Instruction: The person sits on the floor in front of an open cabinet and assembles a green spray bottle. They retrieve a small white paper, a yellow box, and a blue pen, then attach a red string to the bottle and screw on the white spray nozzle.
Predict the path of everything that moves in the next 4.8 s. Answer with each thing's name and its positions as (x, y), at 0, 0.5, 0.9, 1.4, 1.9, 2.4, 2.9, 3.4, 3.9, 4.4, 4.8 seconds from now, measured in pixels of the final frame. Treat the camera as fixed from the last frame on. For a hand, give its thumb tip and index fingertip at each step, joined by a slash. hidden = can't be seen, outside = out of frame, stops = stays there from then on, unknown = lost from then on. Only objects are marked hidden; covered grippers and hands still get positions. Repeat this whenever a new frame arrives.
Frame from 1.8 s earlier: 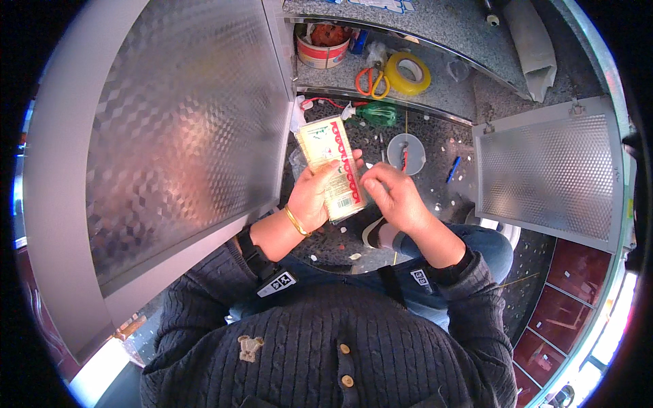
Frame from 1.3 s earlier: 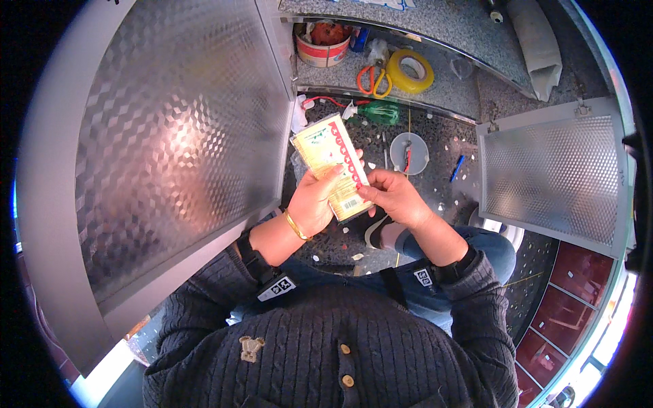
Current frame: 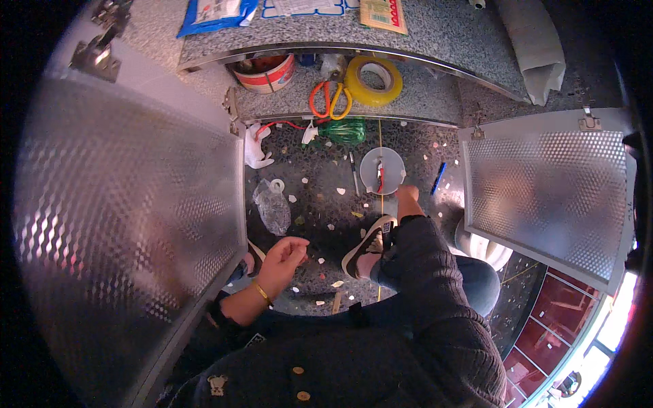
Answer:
small red and black tool: (380, 174) (379, 172) (359, 181) (499, 80) outside (418, 11) stops
round translucent plastic lid: (383, 170) (383, 170) (383, 170) (383, 170) (383, 170) (383, 170) (383, 170) (383, 170) (372, 176) (373, 197) (348, 273)
blue pen: (438, 178) (438, 178) (438, 178) (438, 178) (438, 178) (438, 178) (438, 178) (441, 172) (388, 157) (396, 159) (425, 230)
left hand: (304, 248)/(307, 244) (308, 259)/(309, 251) (318, 254)/(321, 247) (320, 256)/(322, 250) (328, 261)/(328, 254) (327, 264)/(328, 257) (316, 268)/(316, 261) (304, 278)/(306, 269) (312, 280)/(312, 271) (329, 278)/(329, 270) (293, 228)/(323, 232)
right hand: (397, 187)/(400, 190) (375, 181)/(381, 181) (371, 178)/(367, 179) (500, 66)/(499, 68) outside (444, 31)/(455, 31) (425, 189)/(428, 191) (432, 181)/(438, 183) (391, 167)/(396, 161) (393, 174)/(394, 174) (396, 220)/(400, 216)

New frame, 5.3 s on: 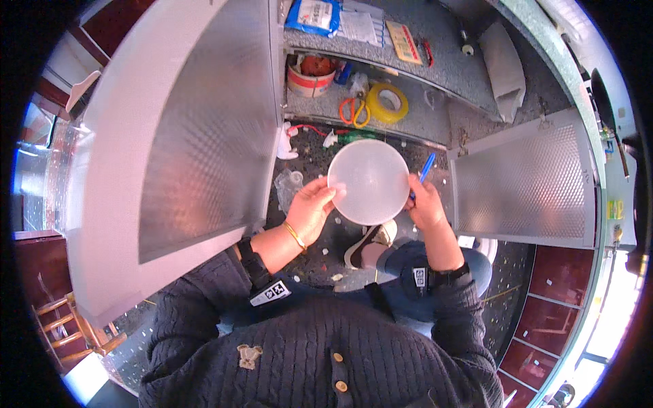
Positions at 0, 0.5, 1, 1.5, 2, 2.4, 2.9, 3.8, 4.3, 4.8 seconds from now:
round translucent plastic lid: (368, 183) (366, 183) (337, 82) (313, 64) (319, 65) stops
blue pen: (424, 171) (420, 172) (374, 103) (347, 87) (365, 174) (354, 169) (362, 169) (401, 170) (412, 168) (424, 163)
black and clear pen: (360, 179) (360, 179) (360, 179) (358, 181) (357, 183) (347, 177) (321, 147) (402, 167) (421, 166) (431, 163)
green spray bottle with white nozzle: (354, 137) (354, 137) (354, 137) (354, 137) (354, 137) (354, 137) (355, 145) (360, 226) (344, 252) (347, 253)
left hand: (333, 189)/(338, 179) (332, 189)/(335, 184) (349, 215)/(351, 216) (337, 222)/(340, 223) (330, 230)/(332, 232) (327, 240)/(328, 242) (325, 243)/(327, 242) (357, 197)/(360, 182) (349, 206)/(359, 187) (353, 212)/(362, 194)
right hand: (410, 177)/(403, 182) (404, 181)/(402, 183) (356, 105)/(364, 104) (339, 90)/(339, 87) (353, 193)/(362, 194) (355, 191)/(358, 185) (333, 160)/(335, 157) (381, 184)/(370, 190) (390, 173)/(388, 186) (399, 170)/(392, 176)

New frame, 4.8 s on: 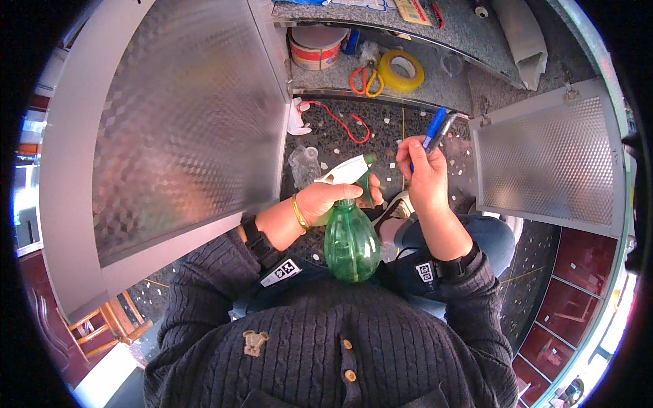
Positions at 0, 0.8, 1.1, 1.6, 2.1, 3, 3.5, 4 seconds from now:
blue pen: (432, 133) (373, 159) (386, 151) (374, 156) (395, 134) (368, 160) (385, 179) (391, 159)
black and clear pen: (443, 133) (386, 153) (399, 146) (385, 155) (408, 135) hidden hidden hidden
green spray bottle with white nozzle: (351, 237) (356, 222) (359, 222) (358, 226) (369, 201) (352, 182) (352, 168) (356, 168)
left hand: (361, 190)/(371, 169) (351, 179)/(360, 158) (353, 178)/(356, 164) (356, 180)/(367, 169) (348, 157)/(361, 149) (324, 141)/(334, 137) (317, 138)/(325, 135) (319, 140)/(326, 133)
right hand: (411, 141)/(404, 148) (364, 177)/(366, 172) (371, 171)/(373, 167) (363, 169)/(363, 173) (389, 150)/(383, 158) (398, 176)/(362, 188) (395, 174)/(369, 180) (391, 176)/(375, 171)

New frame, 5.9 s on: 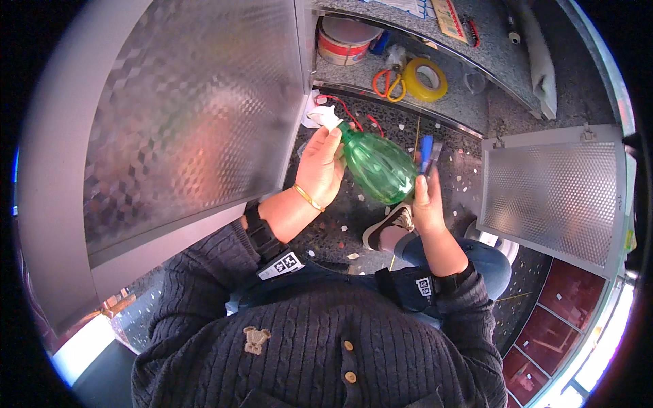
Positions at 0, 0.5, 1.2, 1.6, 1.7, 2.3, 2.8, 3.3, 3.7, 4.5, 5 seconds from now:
blue pen: (425, 157) (413, 175) (491, 116) (537, 70) (542, 76) (561, 102) outside outside stops
black and clear pen: (436, 156) (461, 138) (489, 118) (529, 78) (525, 73) (491, 40) (450, 9) outside (417, 45) outside hidden
green spray bottle with white nozzle: (377, 164) (373, 160) (364, 176) (364, 207) (368, 212) (371, 203) (373, 197) stops
curled white sheet: (541, 63) (541, 63) (541, 63) (530, 40) (529, 41) (543, 59) (528, 51) stops
left hand: (332, 130)/(343, 124) (333, 132)/(339, 128) (333, 143)/(338, 136) (348, 175)/(349, 171) (349, 180)/(351, 176) (352, 185)/(352, 176) (356, 179)/(356, 171) (358, 174)/(358, 165) stops
right hand: (416, 182)/(415, 167) (383, 201)/(412, 161) (469, 128)/(466, 140) (530, 88)/(549, 84) (535, 86)/(549, 87) (549, 104)/(554, 111) (437, 16)/(444, 14) outside (415, 45)/(415, 38) (415, 14)/(412, 6) (421, 30)/(417, 22)

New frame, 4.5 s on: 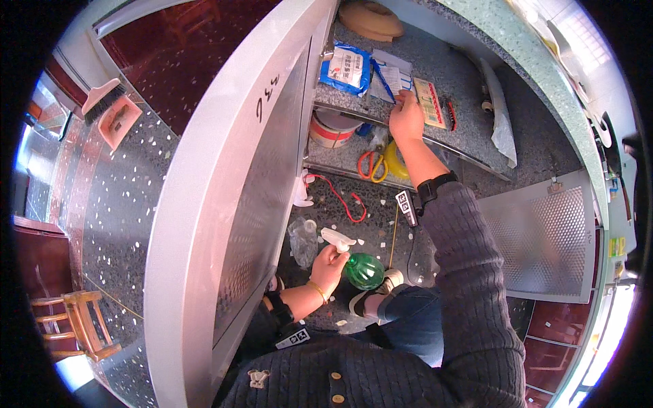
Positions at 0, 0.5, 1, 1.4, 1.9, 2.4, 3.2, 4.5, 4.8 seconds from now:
blue pen: (383, 81) (383, 81) (383, 81) (380, 76) (473, 219) (509, 250) (448, 246) (365, 269) (369, 264)
green spray bottle with white nozzle: (362, 270) (363, 270) (361, 271) (363, 269) (371, 272) (350, 277) (374, 273) stops
left hand: (347, 254)/(346, 247) (346, 254)/(345, 246) (346, 253)/(345, 247) (347, 253)/(346, 247) (339, 252)/(338, 245) (332, 265)/(330, 256) (352, 245)/(359, 236) (333, 208)/(341, 241) (295, 189)/(311, 212)
right hand: (401, 102)/(398, 94) (405, 119)/(402, 112) (400, 119)/(400, 115) (381, 91)/(391, 91) (445, 210)/(439, 208) (461, 231)/(459, 225) (418, 244)/(416, 263) (351, 261)/(355, 254) (361, 266)/(366, 264)

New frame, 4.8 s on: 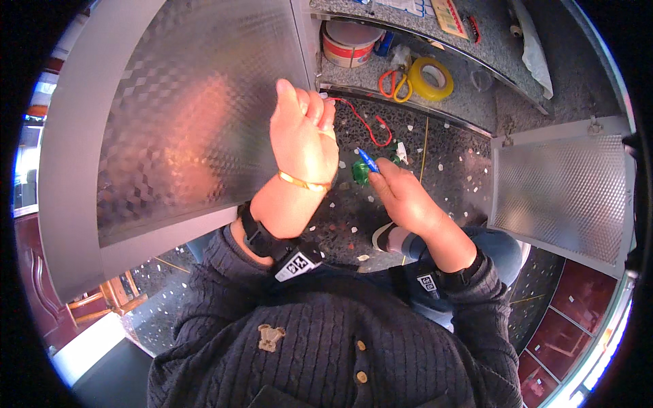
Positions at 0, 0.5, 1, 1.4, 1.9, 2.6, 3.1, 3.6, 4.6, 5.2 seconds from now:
blue pen: (370, 163) (385, 163) (396, 168) (391, 169) (386, 173) (395, 144) (366, 155) hidden hidden hidden
left hand: (283, 83)/(302, 107) (334, 103)/(337, 109) (274, 98)/(340, 93) (277, 99)/(346, 91) (282, 100)/(347, 94) (289, 95)/(341, 94) (359, 137)/(366, 132) (323, 108)/(340, 114) (323, 164)/(322, 163) (371, 174)/(365, 140)
right hand: (371, 178)/(379, 178) (381, 175)/(379, 186) (399, 180)/(402, 155) (393, 181)/(397, 160) (394, 179)/(399, 159) (409, 161)/(406, 141) (378, 178)/(373, 167) (611, 296)/(612, 291) (499, 349)/(496, 338) (536, 264)/(532, 257)

